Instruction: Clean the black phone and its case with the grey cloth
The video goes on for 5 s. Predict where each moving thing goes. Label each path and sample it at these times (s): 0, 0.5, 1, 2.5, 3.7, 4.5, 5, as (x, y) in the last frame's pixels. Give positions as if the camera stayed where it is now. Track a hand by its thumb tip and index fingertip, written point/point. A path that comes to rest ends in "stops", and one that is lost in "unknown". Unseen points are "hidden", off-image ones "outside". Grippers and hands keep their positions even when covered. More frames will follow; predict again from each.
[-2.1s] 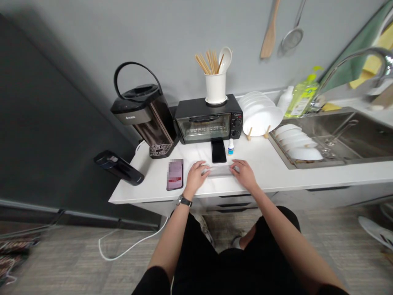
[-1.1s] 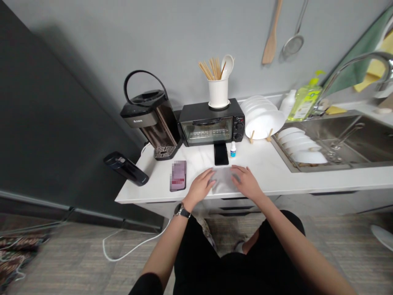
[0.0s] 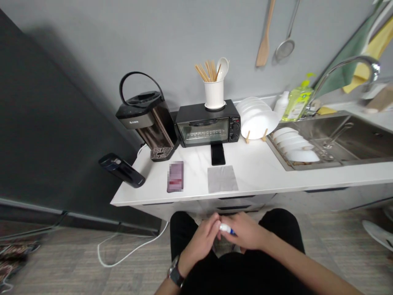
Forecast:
small white and blue spray bottle: (228, 229) (246, 228) (267, 227) (225, 174) (227, 173) stops
left hand: (217, 222)/(222, 228) (229, 282)/(219, 284) (200, 208)/(199, 219) (209, 176)/(208, 183) stops
right hand: (222, 233)/(221, 229) outside/(235, 283) (262, 212)/(253, 203) (224, 177)/(218, 172) (219, 172)/(230, 174) stops

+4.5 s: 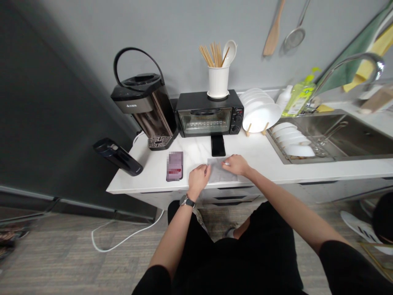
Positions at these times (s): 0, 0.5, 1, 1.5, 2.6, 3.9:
small white and blue spray bottle: (227, 163) (228, 163) (228, 165) (237, 178) (238, 137) (240, 135)
black phone: (218, 145) (218, 145) (218, 145) (218, 145) (218, 145) (231, 207)
dark translucent phone case: (218, 145) (218, 145) (218, 145) (218, 145) (218, 145) (231, 207)
left hand: (210, 166)/(208, 173) (210, 167)/(208, 173) (210, 166)/(208, 173) (231, 180)/(231, 178) (222, 176)/(218, 165) (221, 217)/(221, 200)
right hand: (220, 163)/(228, 167) (222, 164)/(228, 167) (222, 163)/(228, 167) (225, 181)/(235, 182) (231, 140)/(240, 131) (239, 185)/(229, 187)

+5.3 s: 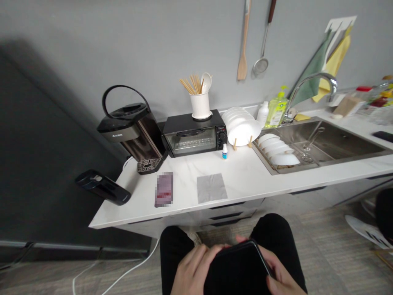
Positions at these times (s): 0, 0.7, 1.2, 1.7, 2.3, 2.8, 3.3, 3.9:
black phone: (236, 268) (243, 267) (243, 259) (233, 259) (193, 214) (208, 166) (208, 165) (205, 166)
dark translucent phone case: (238, 268) (245, 267) (246, 259) (248, 251) (244, 251) (224, 262) (239, 248) (194, 203)
left hand: outside/(223, 246) outside/(226, 242) (238, 291)/(228, 233) (242, 289)/(227, 232) (201, 227)/(190, 202) (207, 173)/(204, 161) (208, 169)/(205, 160) (192, 215)/(185, 197)
right hand: (270, 284)/(240, 242) (283, 276)/(247, 244) (262, 242)/(249, 229) unknown

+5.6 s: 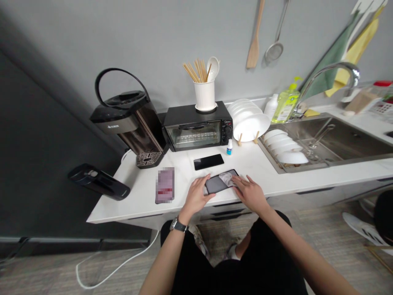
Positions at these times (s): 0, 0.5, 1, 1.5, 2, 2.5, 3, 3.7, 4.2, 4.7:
grey cloth: (228, 179) (211, 185) (228, 182) (214, 182) (221, 187) (212, 182) (220, 186) (208, 186) (226, 180) (208, 189)
right hand: (234, 188)/(229, 180) (209, 193)/(210, 181) (226, 192)/(226, 181) (207, 191)/(212, 179) (226, 193)/(224, 183) (210, 190)/(215, 179) (226, 192)/(225, 183) (205, 199)/(205, 187) (229, 185)/(231, 175) (205, 198)/(205, 187)

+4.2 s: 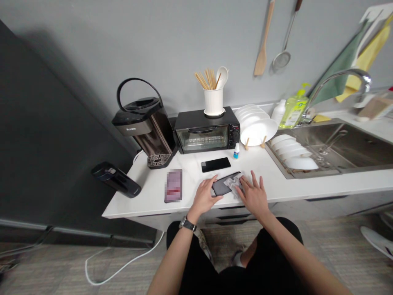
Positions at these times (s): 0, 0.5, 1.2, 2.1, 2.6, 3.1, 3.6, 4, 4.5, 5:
grey cloth: (233, 183) (215, 190) (232, 180) (234, 181) (215, 187) (225, 190) (231, 181) (218, 187) (232, 184) (220, 187)
left hand: (223, 198)/(219, 175) (214, 195)/(218, 176) (224, 197)/(220, 176) (224, 197)/(219, 175) (217, 196)/(218, 176) (223, 197)/(219, 176) (225, 196)/(220, 176) (219, 195)/(218, 176) (225, 196)/(218, 174) (221, 194)/(219, 176)
right hand: (236, 188)/(238, 178) (213, 199)/(213, 188) (228, 187)/(237, 175) (230, 191)/(241, 177) (210, 198)/(217, 182) (226, 202)/(229, 187) (227, 192)/(236, 178) (207, 206)/(213, 188) (235, 196)/(236, 179) (211, 206)/(215, 188)

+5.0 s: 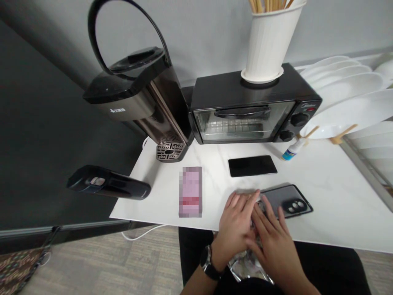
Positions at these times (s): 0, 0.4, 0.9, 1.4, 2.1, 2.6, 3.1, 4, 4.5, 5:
grey cloth: (260, 206) (268, 214) (259, 201) (284, 203) (261, 212) (282, 198) (258, 211) (261, 213) (280, 196) (266, 208)
dark translucent phone case: (282, 202) (282, 201) (280, 200) (280, 205) (279, 206) (276, 210) (277, 204) (279, 206) (273, 209) (277, 207)
left hand: (264, 221)/(261, 190) (270, 225)/(258, 190) (263, 220)/(258, 190) (266, 223)/(260, 189) (261, 222)/(254, 189) (265, 225)/(261, 193) (260, 220)/(253, 189) (260, 221)/(256, 190) (267, 226)/(261, 193) (266, 225)/(258, 191)
right hand: (246, 235)/(252, 206) (277, 241)/(276, 212) (248, 225)/(257, 204) (287, 223)/(289, 203) (255, 238)/(259, 212) (269, 211)/(281, 189) (255, 243)/(257, 215) (256, 240)/(255, 217) (265, 212)/(276, 193) (269, 234)/(268, 212)

